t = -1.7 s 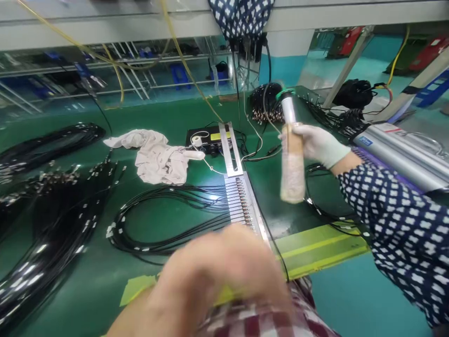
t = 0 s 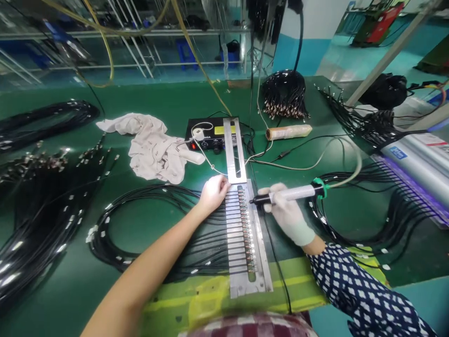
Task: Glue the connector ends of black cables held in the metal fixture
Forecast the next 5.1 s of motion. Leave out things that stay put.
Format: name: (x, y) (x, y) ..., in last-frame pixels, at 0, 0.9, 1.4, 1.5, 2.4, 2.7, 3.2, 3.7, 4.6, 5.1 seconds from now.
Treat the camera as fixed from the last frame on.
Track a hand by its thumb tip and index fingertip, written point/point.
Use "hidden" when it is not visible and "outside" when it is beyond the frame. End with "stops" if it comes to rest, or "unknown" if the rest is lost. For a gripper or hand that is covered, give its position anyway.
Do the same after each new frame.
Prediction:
glue dispenser syringe with green cap: (293, 194) (281, 195) (281, 195) (281, 195) (282, 195) (281, 195) (283, 196) stops
right hand: (274, 195)/(271, 192) (253, 195)/(251, 188) (253, 194)/(251, 187) (253, 194)/(251, 187) (254, 195)/(252, 188) (254, 194)/(252, 187) (255, 197)/(252, 189) (256, 197)/(254, 190) (255, 195)/(252, 188) (256, 201)/(252, 191)

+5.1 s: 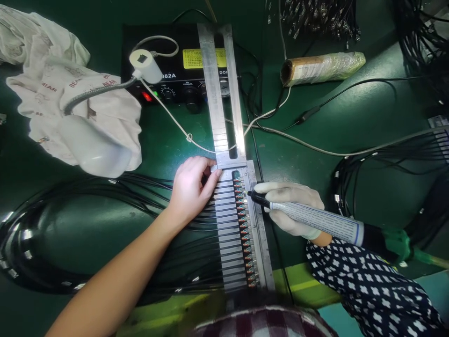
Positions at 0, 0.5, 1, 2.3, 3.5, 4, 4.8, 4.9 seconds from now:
glue dispenser syringe with green cap: (328, 223) (329, 221) (329, 221) (346, 241) (333, 235) (330, 231) (331, 246) (332, 246)
right hand: (267, 210)/(263, 200) (267, 209)/(263, 201) (267, 208)/(264, 201) (277, 218)/(275, 207) (269, 219)/(267, 211) (270, 215)/(267, 205) (270, 226)/(266, 217) (268, 226)/(266, 216)

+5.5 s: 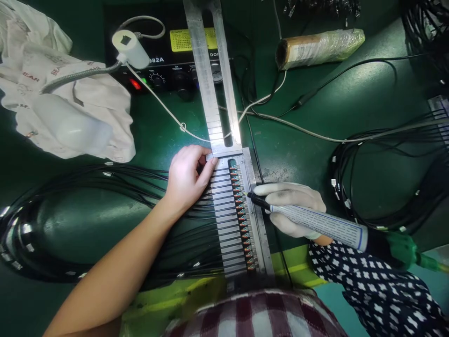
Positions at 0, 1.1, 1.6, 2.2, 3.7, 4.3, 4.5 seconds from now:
glue dispenser syringe with green cap: (330, 226) (341, 234) (328, 233) (333, 236) (331, 242) (336, 244) (336, 245)
right hand: (268, 212)/(264, 202) (273, 214)/(271, 204) (268, 216)/(264, 206) (271, 216)/(266, 210) (270, 221)/(268, 213) stops

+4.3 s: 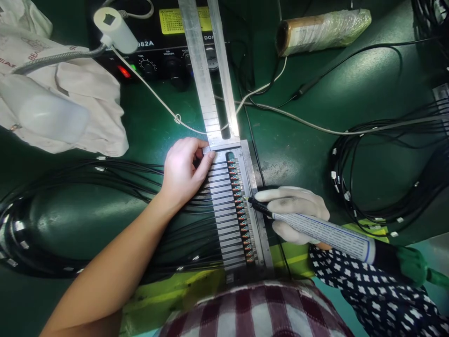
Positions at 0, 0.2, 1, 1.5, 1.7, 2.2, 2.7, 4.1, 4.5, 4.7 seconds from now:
glue dispenser syringe with green cap: (336, 237) (337, 237) (333, 230) (337, 245) (337, 243) (339, 244) (337, 241) (342, 251) (339, 247) (353, 259)
right hand: (270, 217)/(269, 209) (268, 216)/(269, 208) (271, 212)/(265, 205) (271, 224)/(269, 216) (270, 220)/(269, 214) (272, 222)/(269, 219) (269, 221)/(268, 212) (272, 228)/(271, 223) (272, 226)/(270, 218) (277, 235)/(277, 226)

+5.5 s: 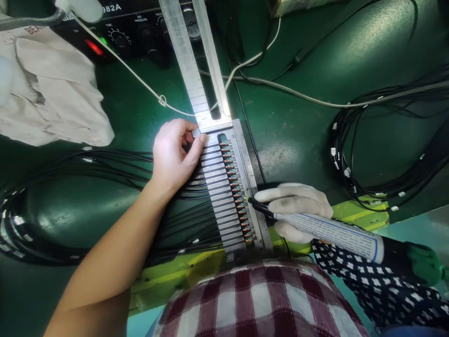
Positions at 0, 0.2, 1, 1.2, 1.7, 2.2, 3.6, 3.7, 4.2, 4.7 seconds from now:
glue dispenser syringe with green cap: (342, 237) (342, 237) (350, 240) (343, 247) (340, 243) (344, 247) hidden hidden (344, 255) (345, 256)
right hand: (270, 218)/(268, 212) (270, 218)/(269, 213) (274, 221)/(275, 216) (272, 225)/(271, 221) stops

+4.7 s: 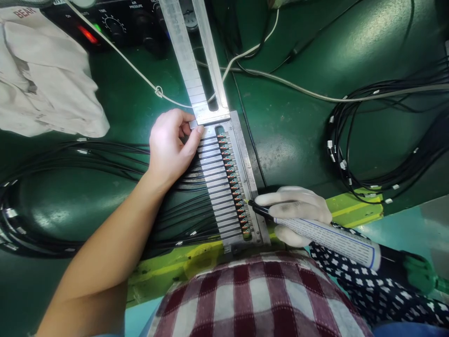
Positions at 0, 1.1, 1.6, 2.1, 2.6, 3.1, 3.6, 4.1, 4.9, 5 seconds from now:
glue dispenser syringe with green cap: (340, 242) (338, 251) (343, 255) (342, 253) (342, 254) (342, 267) (344, 268) (344, 267) (344, 281) (343, 278)
right hand: (269, 220)/(269, 216) (271, 226)/(272, 223) (274, 233)/(272, 225) (274, 229)/(272, 226) (273, 229)/(273, 224) (274, 234)/(274, 236) (275, 239)/(276, 236) (275, 238)/(275, 235) (275, 251)/(276, 243) (274, 250)/(275, 242)

